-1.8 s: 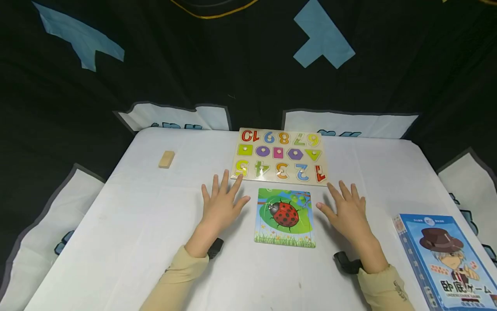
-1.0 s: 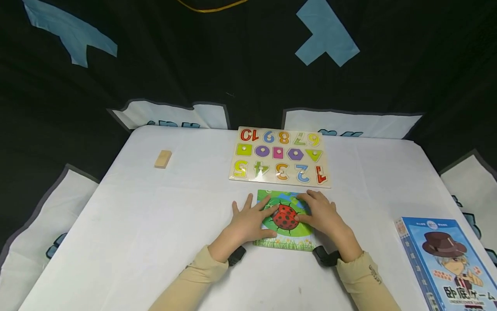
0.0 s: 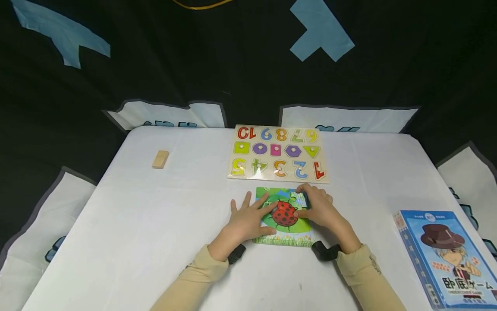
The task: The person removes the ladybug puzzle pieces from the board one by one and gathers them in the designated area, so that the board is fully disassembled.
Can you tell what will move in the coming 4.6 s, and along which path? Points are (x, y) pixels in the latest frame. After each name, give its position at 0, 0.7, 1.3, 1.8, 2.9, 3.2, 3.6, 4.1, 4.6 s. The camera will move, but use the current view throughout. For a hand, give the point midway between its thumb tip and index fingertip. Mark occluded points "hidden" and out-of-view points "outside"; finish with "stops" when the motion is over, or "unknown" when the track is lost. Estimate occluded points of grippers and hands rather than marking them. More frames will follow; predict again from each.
blue and green corner puzzle piece: (300, 199) (321, 195) (358, 196) stops
right hand: (288, 201) (316, 193) (354, 192) (354, 191) (287, 201) (285, 200) (285, 202) (286, 197) (284, 197)

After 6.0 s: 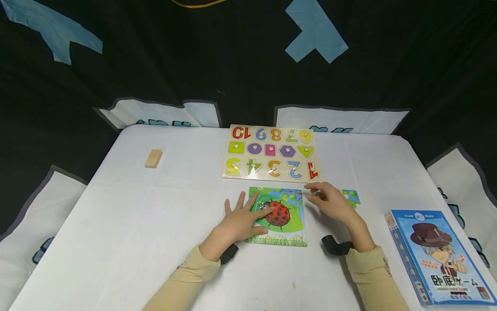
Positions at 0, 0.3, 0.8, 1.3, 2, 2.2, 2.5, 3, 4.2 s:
green corner puzzle piece with antenna: (259, 194) (259, 194) (259, 194) (260, 195) (263, 193) (277, 190) (305, 190) stops
right hand: (300, 192) (272, 197) (261, 198) (260, 197) (262, 191) (276, 188) (304, 187) (306, 190) (284, 212)

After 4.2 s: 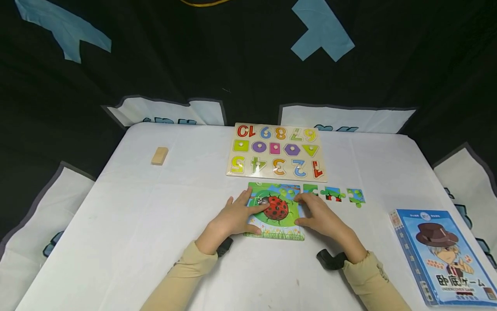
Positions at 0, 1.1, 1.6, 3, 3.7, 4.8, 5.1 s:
green edge puzzle piece with red tab: (292, 211) (291, 208) (305, 206) hidden (360, 217) stops
red black-spotted puzzle piece: (275, 210) (275, 210) (275, 210) (275, 210) (275, 209) (286, 205) (324, 210)
right hand: (288, 210) (286, 211) (303, 205) unknown

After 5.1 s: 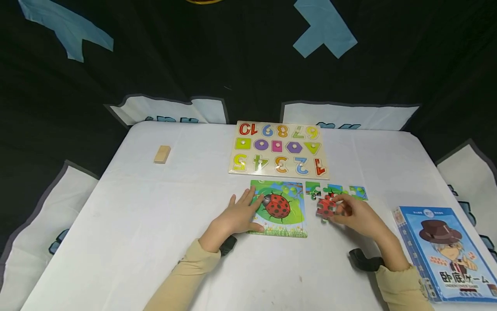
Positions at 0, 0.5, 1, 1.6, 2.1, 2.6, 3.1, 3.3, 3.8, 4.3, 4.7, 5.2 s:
ladybug head edge puzzle piece: (262, 208) (262, 208) (262, 208) (262, 206) (266, 203) (314, 206) stops
light green grass corner puzzle piece: (297, 228) (297, 228) (297, 228) (297, 228) (297, 228) (297, 228) (297, 228) (297, 228) (297, 228) (298, 226) (313, 225) (365, 238)
right hand: (322, 209) (326, 210) (274, 208) (262, 206) (268, 199) (312, 205) (309, 208) (299, 216) (291, 224) (291, 224) (309, 227) (359, 237)

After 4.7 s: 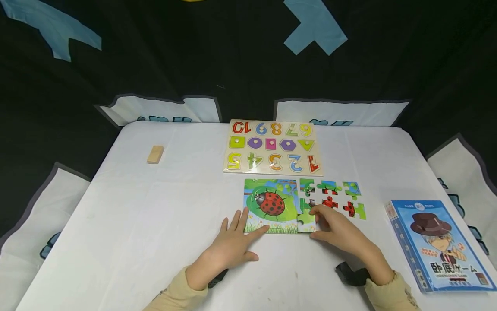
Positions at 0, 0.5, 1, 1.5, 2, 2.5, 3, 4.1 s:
light green grass corner puzzle piece: (307, 222) (358, 233) stops
grass edge puzzle piece with ladybug legs: (272, 224) (272, 224) (272, 224) (272, 224) (276, 222) (288, 221) (334, 233) (333, 232)
right hand: (304, 224) (353, 233) (314, 218) (275, 224) (278, 224) (296, 219) (338, 231) (255, 219)

